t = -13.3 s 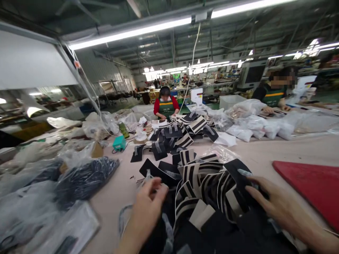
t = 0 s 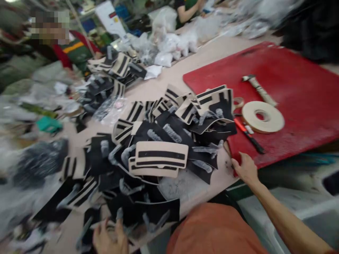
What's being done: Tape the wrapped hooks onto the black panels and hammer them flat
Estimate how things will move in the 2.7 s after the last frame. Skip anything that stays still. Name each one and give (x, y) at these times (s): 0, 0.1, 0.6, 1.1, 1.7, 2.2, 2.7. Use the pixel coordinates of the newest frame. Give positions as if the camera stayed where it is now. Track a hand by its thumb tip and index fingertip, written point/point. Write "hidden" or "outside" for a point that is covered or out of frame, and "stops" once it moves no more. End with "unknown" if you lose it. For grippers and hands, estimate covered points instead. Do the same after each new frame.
black panel with wrapped hook: (156, 215) (156, 215) (156, 215) (150, 217) (108, 192) (119, 195) (123, 191)
beige panel with black stripes: hidden (109, 233) (109, 233) (105, 241) (73, 216) (79, 219) (79, 217)
right hand: (235, 158)/(240, 153) (232, 165)/(236, 158) (211, 202)/(207, 192) (162, 212)/(160, 200) (118, 198)/(123, 187) (131, 200)/(126, 188) (169, 215)/(162, 208)

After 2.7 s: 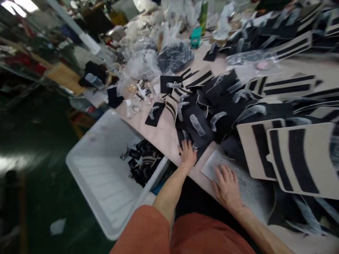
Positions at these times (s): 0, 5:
left hand: (196, 153)/(190, 143) (221, 184)/(225, 180)

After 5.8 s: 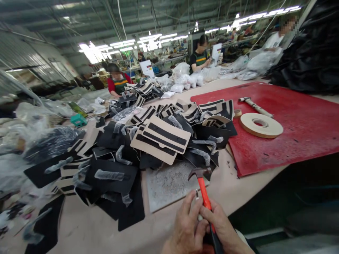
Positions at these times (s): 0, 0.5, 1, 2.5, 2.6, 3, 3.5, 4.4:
claw hammer with red and black handle: (207, 205) (205, 187) (254, 159) stops
small white hand tool: (199, 198) (172, 200) (141, 179) hidden hidden (158, 210) (131, 219) (154, 171)
black panel with wrapped hook: (151, 161) (151, 161) (150, 162) hidden (160, 159) (158, 173) (167, 195) (170, 197)
heap of black and beige panels: (162, 138) (162, 138) (162, 138) (164, 130) (163, 131) (160, 131) stops
left hand: (203, 223)/(202, 200) (175, 197)/(176, 190) (145, 172)/(146, 172) unknown
right hand: (200, 205)/(198, 205) (202, 192)/(200, 195) (225, 156)/(233, 147) (193, 152)/(193, 142) (191, 157)/(189, 148) (156, 165)/(160, 156) (172, 190)/(167, 193) (177, 196)/(163, 193)

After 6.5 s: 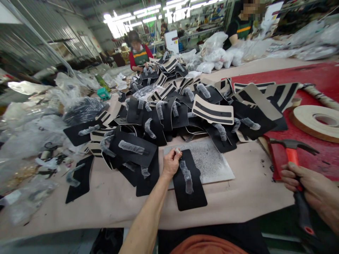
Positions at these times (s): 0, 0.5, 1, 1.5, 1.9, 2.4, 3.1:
claw hammer with red and black handle: (297, 180) (224, 179) (216, 182) (212, 178) (212, 178) (217, 184) (216, 183)
small white hand tool: (177, 152) (175, 150) (170, 153) (173, 156) (172, 157) (173, 150) (175, 152)
left hand: (181, 153)/(181, 152) (178, 150)/(177, 150) (171, 149)/(170, 152) (175, 154)/(174, 156) (176, 157)/(173, 155) (176, 150)/(174, 148) (177, 152)/(177, 150)
right hand: (282, 162)/(287, 167) (219, 179)/(224, 188) (214, 184)/(217, 192) (189, 168)/(187, 169) (180, 166)/(181, 172) (202, 163)/(203, 160) (217, 192)/(218, 185)

